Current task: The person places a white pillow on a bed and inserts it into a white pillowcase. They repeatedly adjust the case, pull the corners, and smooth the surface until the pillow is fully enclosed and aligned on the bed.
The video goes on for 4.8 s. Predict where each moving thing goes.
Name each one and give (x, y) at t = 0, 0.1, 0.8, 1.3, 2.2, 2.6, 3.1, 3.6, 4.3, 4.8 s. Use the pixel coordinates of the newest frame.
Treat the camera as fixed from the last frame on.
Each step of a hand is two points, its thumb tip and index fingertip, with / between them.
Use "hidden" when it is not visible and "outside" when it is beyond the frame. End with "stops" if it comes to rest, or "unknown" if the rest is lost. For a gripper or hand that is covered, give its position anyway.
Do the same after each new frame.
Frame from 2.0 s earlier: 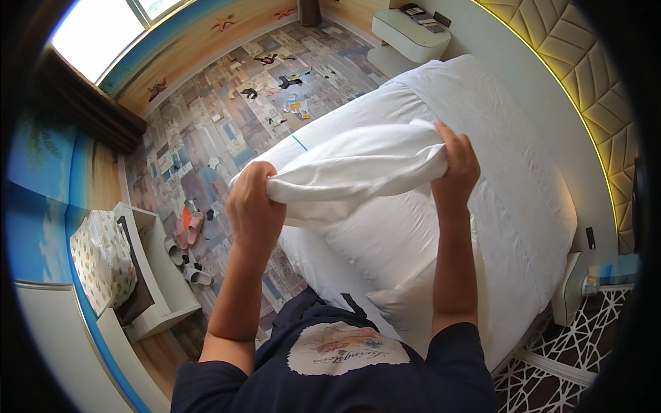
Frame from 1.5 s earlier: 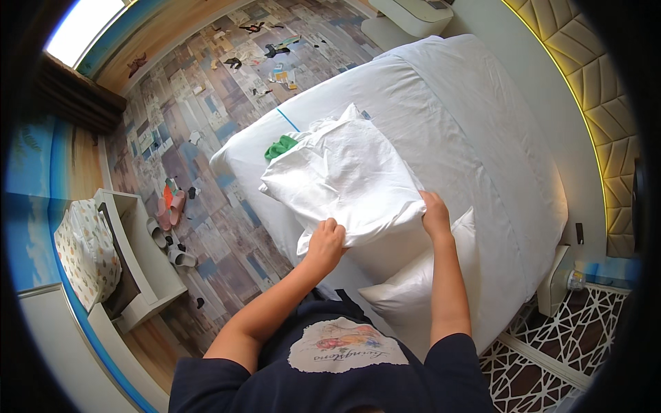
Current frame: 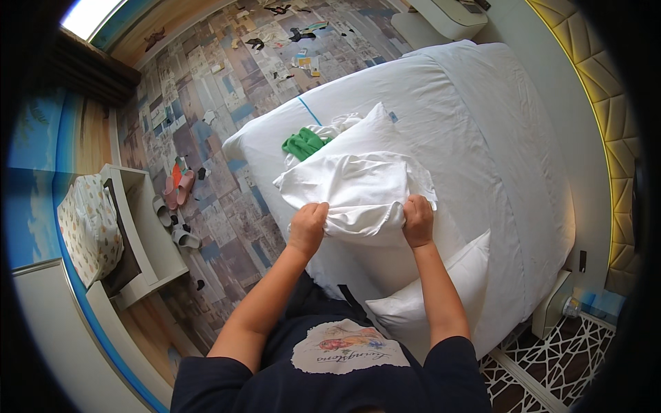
white pillowcase: (359, 194) (359, 195) (387, 218) (368, 200) (377, 195) (383, 198) (382, 195) (382, 204) (378, 200) (393, 203)
left hand: (323, 214)/(326, 207) (323, 218)/(325, 213) (332, 204)/(333, 197) (346, 219)/(348, 212) (341, 221)/(336, 207) (330, 208)/(326, 199) (326, 215)/(320, 202) (334, 240)/(330, 223) (381, 154)/(385, 135) (372, 167)/(376, 163)
right hand: (405, 206)/(406, 204) (405, 206)/(408, 204) (442, 165)/(434, 153) (416, 189)/(415, 168) (389, 216)/(397, 195) (355, 236)/(355, 233) (345, 219)/(348, 215) (354, 235)/(364, 230) (377, 206)/(398, 208) (378, 193)/(392, 197)

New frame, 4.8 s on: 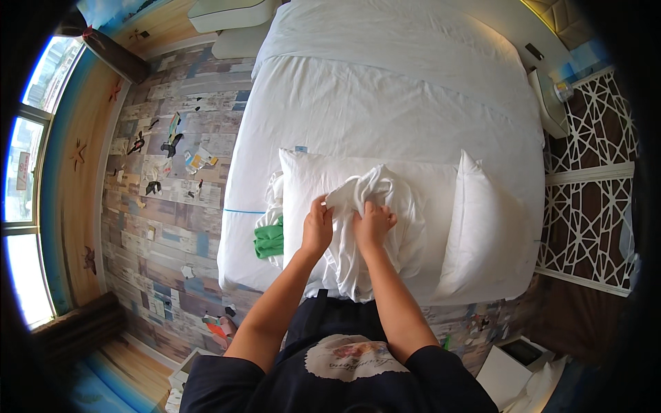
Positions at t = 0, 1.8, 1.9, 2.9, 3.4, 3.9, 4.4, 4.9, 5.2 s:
white pillowcase: (372, 212) (368, 240) (368, 240) (368, 241) (376, 245) (380, 247) (392, 248) (400, 241) (405, 232)
left hand: (329, 209)/(328, 202) (364, 244)/(359, 227) (362, 246)/(359, 229) (350, 257)/(354, 248) (363, 258)/(365, 248) (363, 250)/(366, 243) (387, 256)/(386, 250) (399, 252)/(399, 242) (411, 253)/(415, 243)
right hand: (354, 214)/(367, 205) (382, 224)/(379, 217) (383, 224)/(379, 217) (375, 233)/(372, 230) (385, 235)/(390, 236) (391, 237)/(392, 233) (400, 230)/(408, 230) (415, 224)/(417, 219) (426, 229)/(427, 219)

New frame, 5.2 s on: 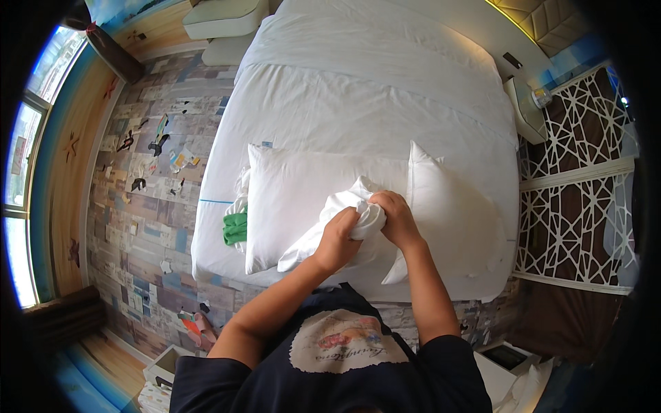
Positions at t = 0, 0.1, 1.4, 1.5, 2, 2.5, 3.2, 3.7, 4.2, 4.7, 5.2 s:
white pillowcase: (351, 212) (355, 209) (350, 204) (352, 206) (349, 208) (361, 211) (349, 210) (400, 205) (404, 209) (384, 219) (376, 201)
white pillow: (446, 215) (446, 215) (433, 226) (433, 225) (436, 230) (434, 230) (442, 230) (435, 238) (446, 229) (437, 228) (436, 222)
left hand: (358, 232)/(358, 220) (366, 222)/(364, 209) (348, 185)/(342, 173) (353, 192)/(348, 177) (381, 211)/(377, 186) (371, 200)/(361, 193) (369, 201)/(364, 203) (380, 178)/(381, 180) (382, 170)/(379, 177) (360, 233)/(341, 210) (378, 255)/(374, 232)
right hand: (374, 212)/(373, 201) (383, 212)/(384, 195) (376, 202)/(377, 198) (375, 204)/(376, 198) (386, 208)/(387, 211) (388, 211)/(390, 211) (394, 213)/(393, 203) (454, 215)/(451, 209) (408, 246)/(402, 234) (376, 286)/(401, 257) (391, 287)/(410, 258)

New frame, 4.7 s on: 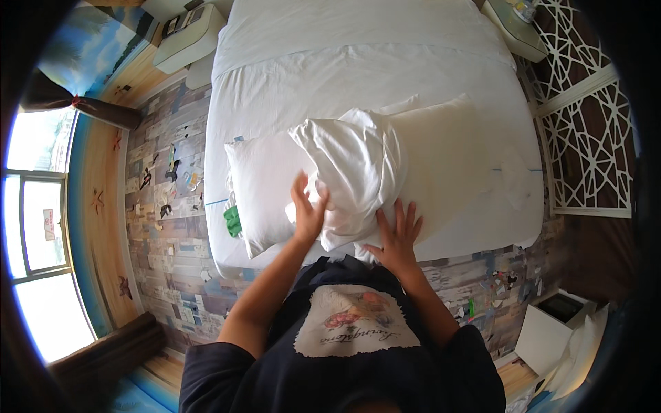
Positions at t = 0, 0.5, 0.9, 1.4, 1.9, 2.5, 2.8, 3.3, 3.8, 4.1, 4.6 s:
white pillowcase: (351, 173) (346, 159) (323, 134) (304, 135) (305, 141) (304, 141) (304, 139) (310, 135) stops
white pillow: (423, 170) (417, 165) (412, 152) (379, 147) (377, 154) (378, 150) (376, 150) (383, 150) stops
left hand: (328, 194)/(304, 175) (365, 214)/(353, 191) (323, 169)/(321, 160) (278, 181)/(284, 182) (282, 173)/(283, 169) (305, 188)/(298, 181) (308, 194)/(301, 182) (312, 196)/(310, 186) (299, 194)/(294, 187) (305, 195)/(301, 190) (314, 196)/(309, 188)
right hand: (366, 247)/(380, 210) (384, 245)/(387, 208) (366, 187)/(355, 176) (338, 194)/(328, 172) (312, 208)/(308, 184) (317, 177)/(312, 173) (311, 177)/(304, 170) (321, 173)/(318, 171) (314, 179)/(308, 177) (312, 178)/(307, 175) (316, 174)/(316, 173)

